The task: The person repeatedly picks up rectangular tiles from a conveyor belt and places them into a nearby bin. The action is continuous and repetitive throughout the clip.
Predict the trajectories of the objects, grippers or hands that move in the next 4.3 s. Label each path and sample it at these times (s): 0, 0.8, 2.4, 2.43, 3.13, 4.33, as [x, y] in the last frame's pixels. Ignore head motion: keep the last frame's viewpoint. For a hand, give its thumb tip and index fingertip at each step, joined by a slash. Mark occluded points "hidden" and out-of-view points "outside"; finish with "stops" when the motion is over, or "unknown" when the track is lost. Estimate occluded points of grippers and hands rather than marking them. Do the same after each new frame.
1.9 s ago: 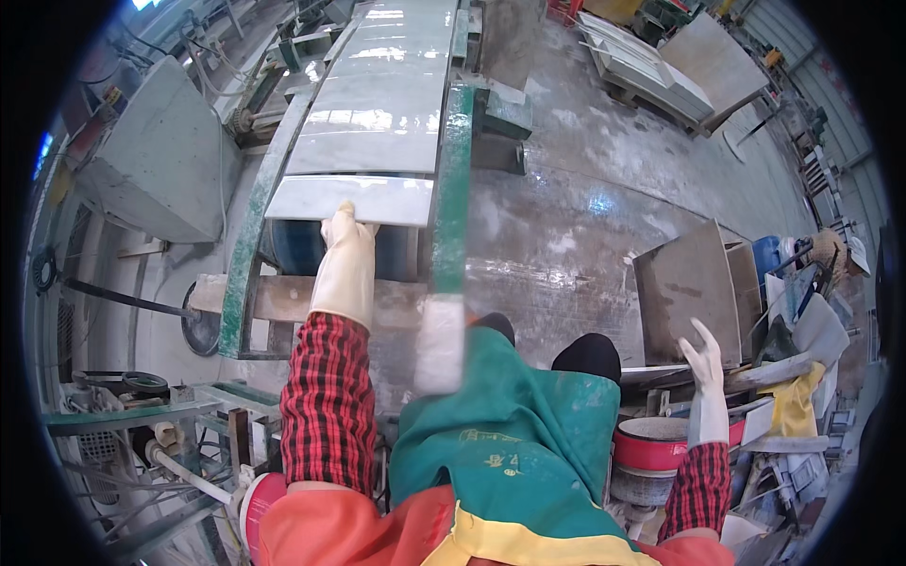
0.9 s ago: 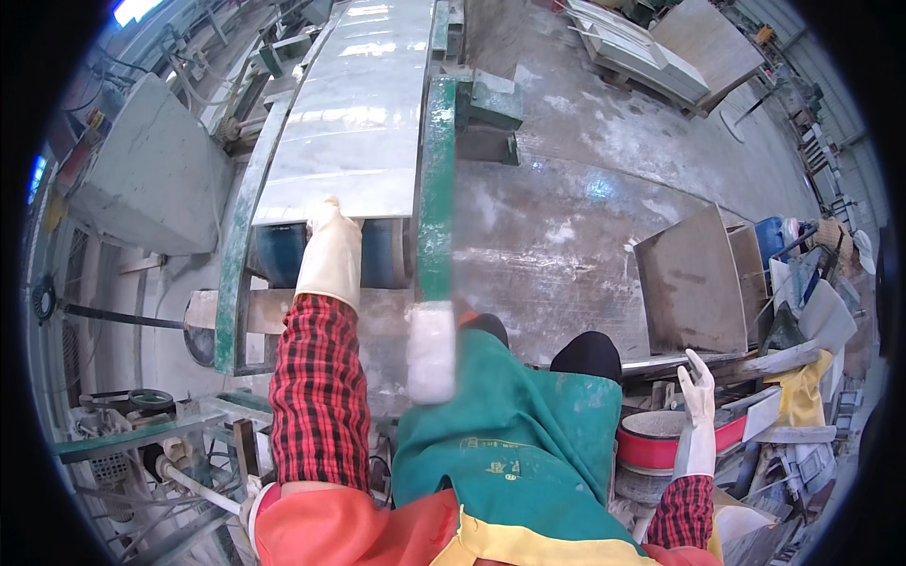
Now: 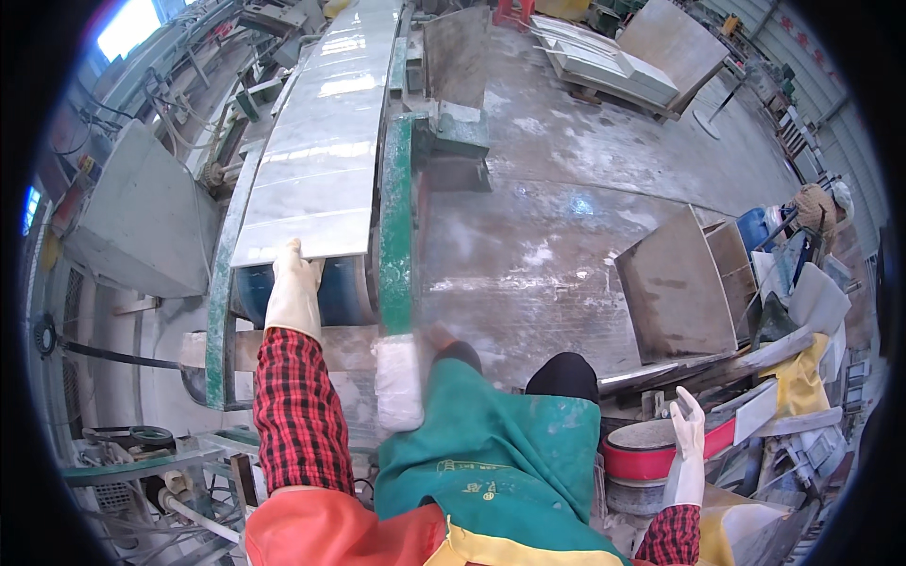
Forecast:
white rectangular stone tile: [302, 238] [308, 237] hidden hidden [307, 216] [307, 216]
white rectangular stone tile: [755, 412] [755, 412] [755, 412] [755, 412] [755, 412] [725, 430]
left hand: [294, 237]/[295, 237] [293, 257]/[308, 258] [410, 271]/[397, 239] [408, 273]/[396, 240] [420, 278]/[407, 248] [434, 283]/[419, 254]
right hand: [673, 405]/[680, 388] [699, 406]/[706, 393] [720, 406]/[731, 413] [719, 407]/[730, 413] [715, 415]/[728, 415] [689, 425]/[716, 434]

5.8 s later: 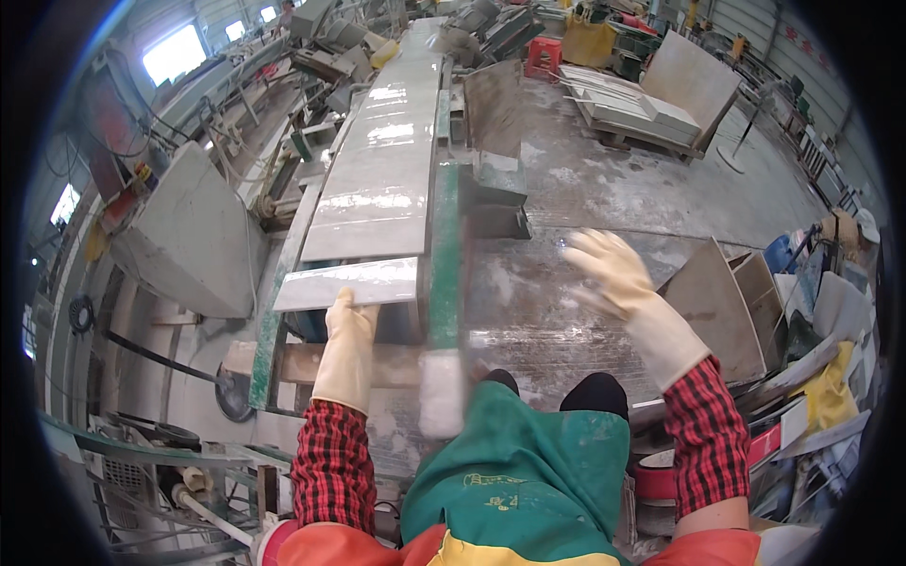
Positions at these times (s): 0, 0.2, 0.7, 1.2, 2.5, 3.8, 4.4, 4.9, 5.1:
white rectangular stone tile: [348, 284] [356, 281] [356, 273] [354, 272] [367, 246] stops
left hand: [345, 285]/[351, 278] [356, 282]/[359, 274] [357, 273]/[356, 270] [352, 282]/[360, 290] [469, 298]/[469, 273] [457, 298]/[456, 286] [471, 296]/[470, 295] stops
right hand: [581, 293]/[572, 255] [703, 361]/[712, 340] [742, 442]/[755, 439] [728, 450]/[744, 444] [760, 433]/[761, 437] [756, 421]/[765, 423] [753, 433]/[766, 430] stops

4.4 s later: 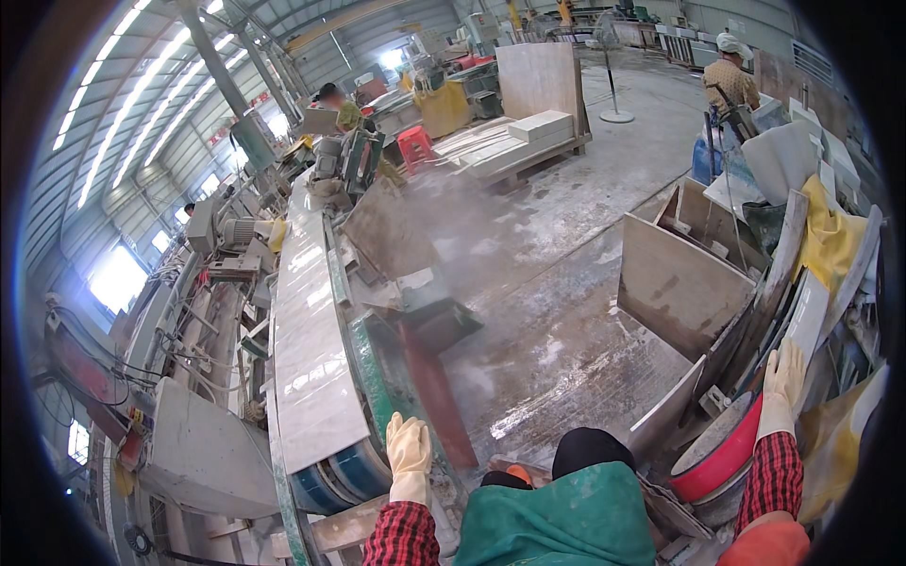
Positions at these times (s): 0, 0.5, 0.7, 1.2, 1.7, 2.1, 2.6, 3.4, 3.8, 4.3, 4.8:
white rectangular stone tile: [800, 334] [800, 334] [800, 334] [800, 334] [800, 334] [800, 334] [800, 334] [789, 362] [799, 350] [686, 286] [345, 412]
right hand: [778, 355]/[789, 340] [776, 360]/[788, 344] [774, 360]/[787, 345] [770, 365]/[783, 350] [767, 371]/[781, 353] [767, 374]/[782, 355] [763, 378]/[778, 360] [759, 381]/[784, 366] [773, 382]/[795, 365] [707, 343]/[705, 296] [415, 406]/[368, 386]

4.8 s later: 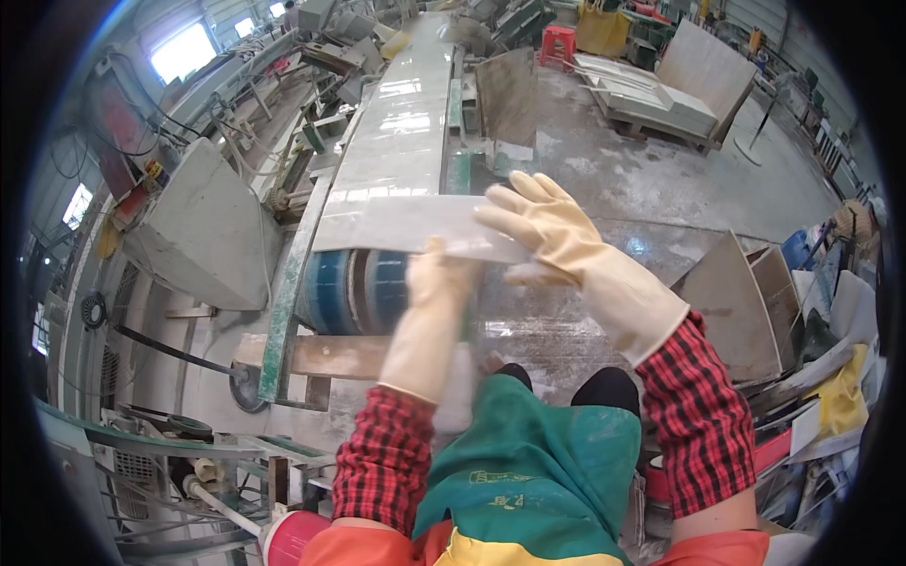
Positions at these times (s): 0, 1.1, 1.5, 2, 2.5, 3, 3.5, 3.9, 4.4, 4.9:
white rectangular stone tile: [442, 229] [368, 265] [361, 272] [364, 262] [373, 240] stops
left hand: [437, 240]/[438, 226] [360, 270]/[364, 270] [360, 274]/[362, 288] [407, 272]/[400, 268] [459, 279]/[453, 257] [466, 275]/[457, 251] stops
right hand: [523, 261]/[492, 214] [759, 442]/[774, 434] [751, 444]/[767, 437] [770, 435]/[786, 433] [775, 431]/[775, 438] [773, 428]/[774, 436] [767, 427]/[780, 432] [765, 430]/[778, 434] [761, 430]/[773, 434] [757, 434]/[770, 437]

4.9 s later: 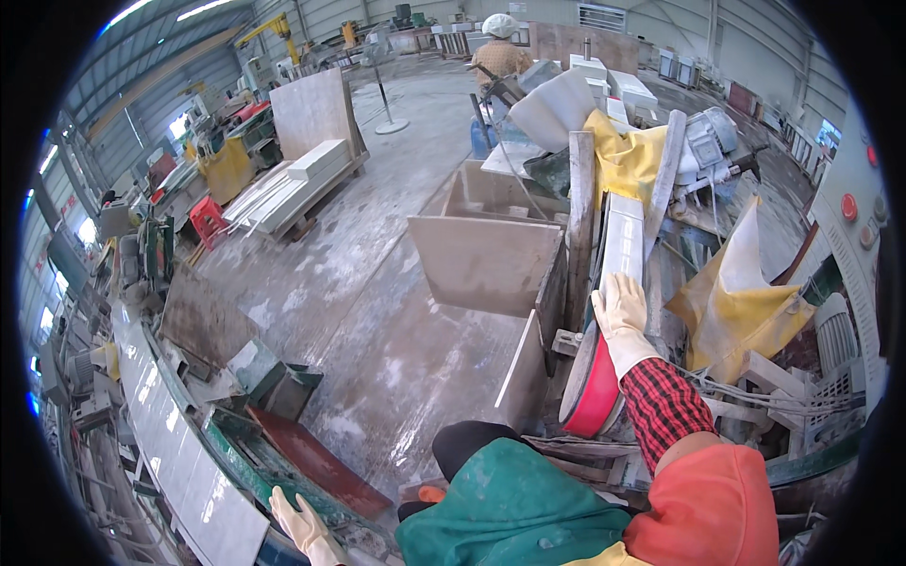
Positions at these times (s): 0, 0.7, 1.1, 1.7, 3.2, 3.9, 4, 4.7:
white rectangular stone tile: [623, 259] [623, 259] [623, 259] [623, 259] [291, 358] [271, 562] [270, 560] [264, 552]
left hand: [297, 501]/[275, 490] [296, 494]/[276, 485] [296, 494]/[276, 486] [297, 495]/[276, 486] [277, 476]/[289, 458] outside [273, 563]/outside [260, 556]/[265, 560]
right hand: [598, 294]/[610, 278] [606, 294]/[618, 276] [606, 292]/[618, 273] [604, 301]/[615, 280] [376, 379]/[335, 349] [370, 406]/[349, 387] [393, 389]/[374, 367] [582, 303]/[581, 289]

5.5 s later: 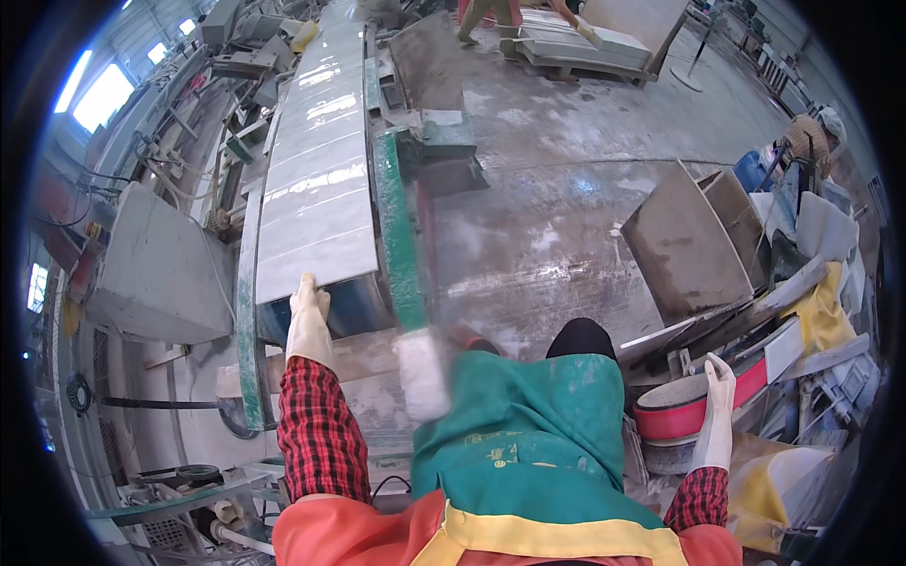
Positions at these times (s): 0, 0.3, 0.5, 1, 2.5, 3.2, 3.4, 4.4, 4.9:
white rectangular stone tile: [317, 270] [320, 267] [307, 271] [319, 252] stops
white rectangular stone tile: [783, 352] [783, 352] [783, 352] [783, 352] [783, 352] [783, 352] [783, 352] [774, 366] [759, 376]
left hand: [308, 272]/[311, 279] [299, 277]/[312, 282] [295, 283]/[296, 281] [415, 268]/[392, 239] [419, 273]/[412, 247] unknown
right hand: [707, 364]/[711, 355] [708, 366]/[712, 356] [730, 361]/[742, 353] [745, 369]/[758, 369] [749, 362]/[761, 364] [744, 364]/[756, 368] [742, 365]/[755, 368] [735, 366]/[748, 370] [718, 381]/[744, 380]

